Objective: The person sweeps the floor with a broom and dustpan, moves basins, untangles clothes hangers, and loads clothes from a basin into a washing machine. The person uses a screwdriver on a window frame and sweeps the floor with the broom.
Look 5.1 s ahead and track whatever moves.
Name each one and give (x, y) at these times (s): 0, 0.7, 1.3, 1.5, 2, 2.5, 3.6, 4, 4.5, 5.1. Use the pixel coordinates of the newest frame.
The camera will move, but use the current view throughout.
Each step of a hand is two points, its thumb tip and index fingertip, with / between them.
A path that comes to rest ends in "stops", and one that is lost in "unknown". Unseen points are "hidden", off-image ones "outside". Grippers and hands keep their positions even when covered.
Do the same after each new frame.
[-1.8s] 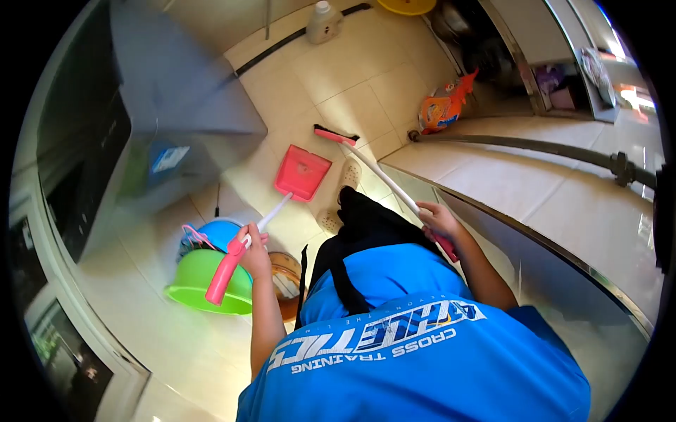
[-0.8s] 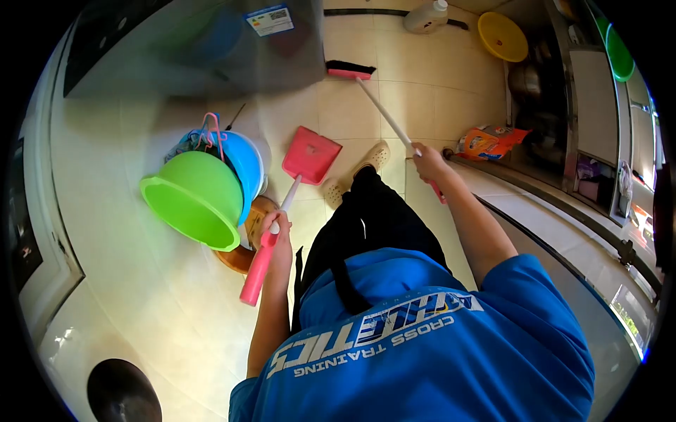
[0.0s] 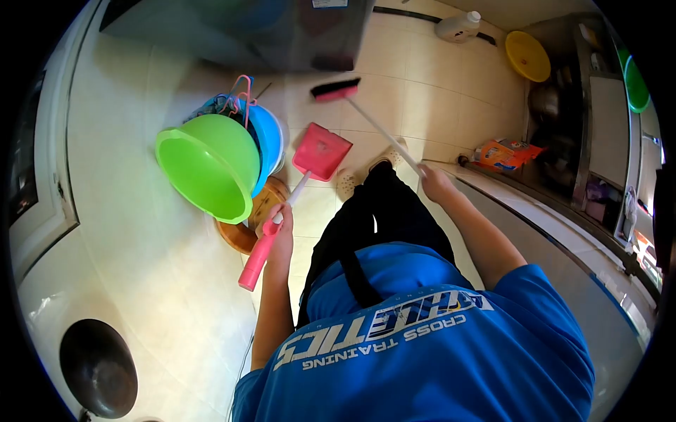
pink broom with white handle: (376, 127) (448, 178) (424, 217) (439, 206) (388, 261) (401, 265) (419, 285) (404, 295) (381, 300) (372, 282)
pink long-handled dustpan: (314, 165) (351, 177) (370, 192) (371, 197) (331, 245) (340, 271) (336, 289) (342, 309) (326, 312) (307, 334)
left hand: (289, 207)/(287, 207) (325, 197)/(322, 197) (346, 185)/(336, 180) (342, 204)/(332, 197) (311, 251)/(303, 244) (323, 274)/(319, 268) (332, 296)/(328, 294) (330, 316)/(326, 315) (305, 318)/(302, 318) (294, 352)/(294, 349)
right hand: (424, 178)/(418, 165) (451, 211)/(451, 204) (455, 258)/(447, 249) (458, 251)/(455, 240) (416, 297)/(416, 286) (409, 291)/(411, 281) (422, 316)/(424, 305) (431, 325)/(430, 313) (410, 323)/(408, 313) (394, 303)/(393, 291)

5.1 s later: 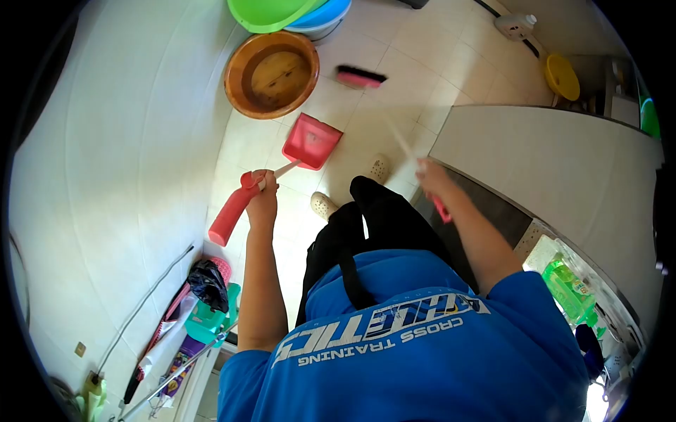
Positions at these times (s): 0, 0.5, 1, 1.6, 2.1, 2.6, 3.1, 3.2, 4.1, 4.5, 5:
pink broom with white handle: (399, 138) (408, 174) (345, 210) (300, 236) (290, 243) (349, 219) (311, 238) (314, 211) (256, 205) (260, 279) (206, 276)
pink long-handled dustpan: (305, 152) (281, 184) (257, 210) (231, 244) (229, 266) (244, 266) (244, 266) (245, 267) (247, 299) (234, 319) (231, 335)
left hand: (272, 174)/(272, 175) (261, 207)/(262, 210) (248, 230)/(248, 232) (217, 262)/(219, 261) (221, 291)/(223, 289) (235, 300)/(237, 297) (238, 300)/(239, 298) (242, 302)/(243, 300) (243, 326)/(244, 326) (243, 333)/(237, 330) (249, 358)/(246, 352)
right hand: (417, 173)/(418, 161) (435, 222)/(435, 209) (394, 251)/(392, 237) (350, 260)/(347, 245) (327, 261)/(323, 246) (391, 261)/(391, 245) (352, 257)/(350, 242) (353, 234)/(350, 219) (289, 220)/(283, 202) (286, 282)/(281, 269) (220, 278)/(214, 268)

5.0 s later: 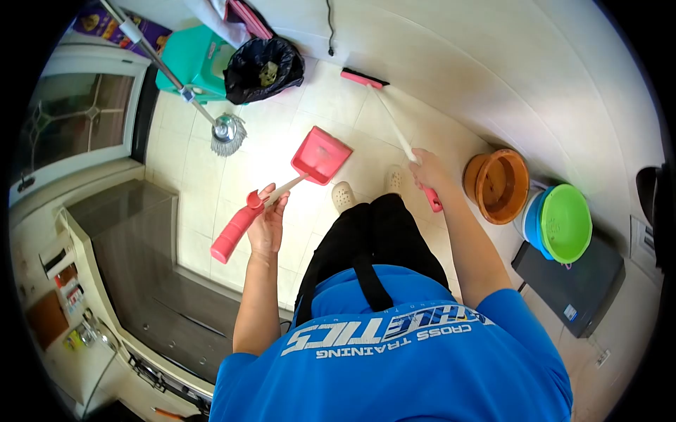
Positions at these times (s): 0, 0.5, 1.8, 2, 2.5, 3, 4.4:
pink broom with white handle: (397, 131) (397, 180) (403, 103) (392, 107) (347, 80) (338, 83) (373, 94)
pink long-handled dustpan: (315, 165) (313, 169) (241, 159) (218, 121) (207, 58) (199, 60) (211, 31)
left hand: (266, 197)/(272, 189) (301, 215)/(308, 213) (283, 300)/(290, 282) (253, 266)/(261, 248) (212, 170)/(217, 163) (226, 164)/(226, 161) (268, 191)/(251, 175)
right hand: (412, 163)/(412, 149) (458, 221)/(450, 206) (495, 174)/(482, 150) (491, 177)/(479, 153) (436, 143)/(424, 118) (427, 142)/(414, 117) (429, 134)/(419, 113)

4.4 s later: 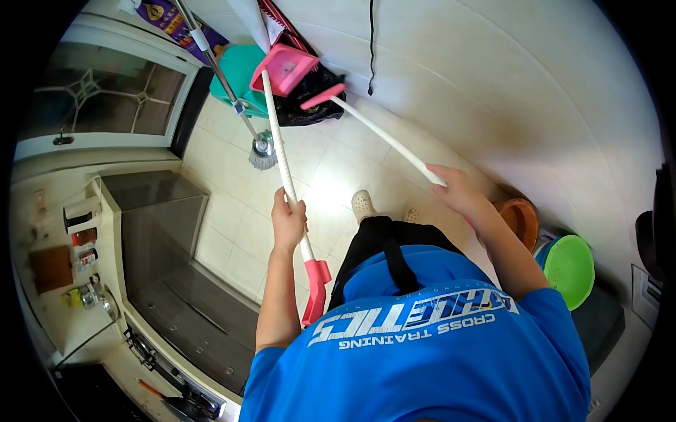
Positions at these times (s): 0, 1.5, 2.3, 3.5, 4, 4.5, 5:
pink broom with white handle: (393, 141) (378, 135) (404, 152) (443, 211) (461, 273) (479, 346) (491, 359)
pink long-handled dustpan: (276, 72) (277, 70) (259, 136) (362, 162) (383, 177) (389, 193) (444, 209)
left hand: (302, 204)/(290, 189) (305, 210)/(298, 196) (280, 270)/(277, 255) (330, 173)/(333, 179) (327, 138)/(340, 148) (319, 129)/(324, 129) (469, 151)/(467, 155)
right hand: (434, 179)/(427, 160) (437, 191)/(429, 168) (464, 213)/(459, 208) (440, 256)/(446, 244) (451, 313)/(454, 302) (460, 365)/(461, 361) (474, 375)/(470, 372)

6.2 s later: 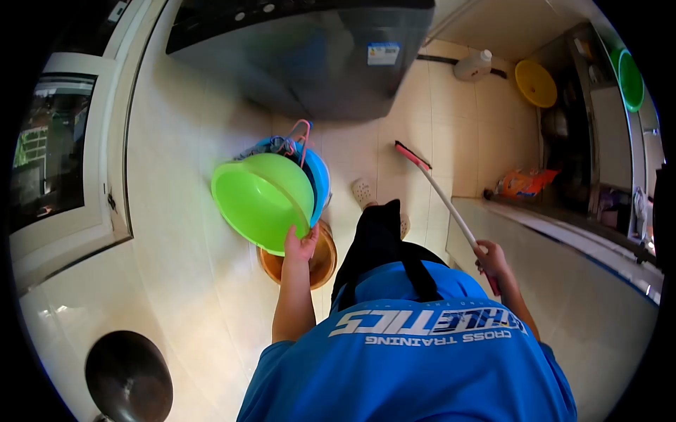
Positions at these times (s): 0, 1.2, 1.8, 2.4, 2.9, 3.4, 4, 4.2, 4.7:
pink broom with white handle: (449, 205) (454, 171) (512, 152) (527, 158) (541, 177) (547, 134) (571, 130) (576, 137) (593, 147)
light green plastic basin: (263, 203) (277, 182) (283, 4) outside (522, 25) (507, 20) (573, 47) (591, 57) (616, 101)
left hand: (295, 222)/(304, 219) (303, 236)/(309, 228) (363, 54)/(341, 49) outside outside outside outside unknown
right hand: (475, 248)/(475, 244) (488, 183)/(484, 181) (526, 169)/(525, 166) (541, 166)/(537, 168) (556, 140)/(551, 143) (562, 131)/(560, 138) (573, 133)/(569, 136) (573, 145)/(567, 147) (571, 152)/(565, 152)

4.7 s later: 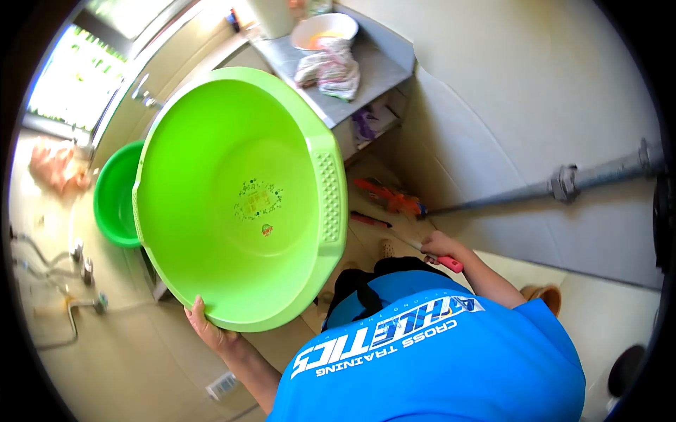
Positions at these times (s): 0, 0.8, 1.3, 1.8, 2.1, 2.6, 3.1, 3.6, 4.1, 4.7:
pink broom with white handle: (409, 241) (212, 130) (212, 130) (212, 130) (212, 130) (212, 130) hidden hidden hidden hidden
light green plastic basin: (243, 199) (312, 182) (403, 180) (309, 210) (353, 217) (467, 230) (512, 213) (520, 215) (556, 199) hidden
blue basin with clothes and hangers: (529, 360) (529, 360) (529, 360) (529, 360) (529, 360) (529, 360) (495, 357) (496, 361) (544, 341) (542, 234)
left hand: (197, 297)/(192, 287) (193, 237)/(191, 215) (245, 234)/(230, 192) (152, 148)/(166, 117) (205, 102)/(222, 85) (394, 134)/(404, 124) (465, 136)/(472, 125) (497, 149)/(497, 133) (525, 153)/(529, 137) (556, 99)/(554, 103)
right hand: (420, 250)/(424, 255) (456, 179)/(471, 186) (464, 243)/(459, 241) (403, 364)/(398, 353) (392, 385)/(389, 369) (473, 341)/(481, 340) (483, 369)/(473, 373) (487, 391)/(484, 395) (557, 415)/(555, 406) (637, 303)/(633, 306)

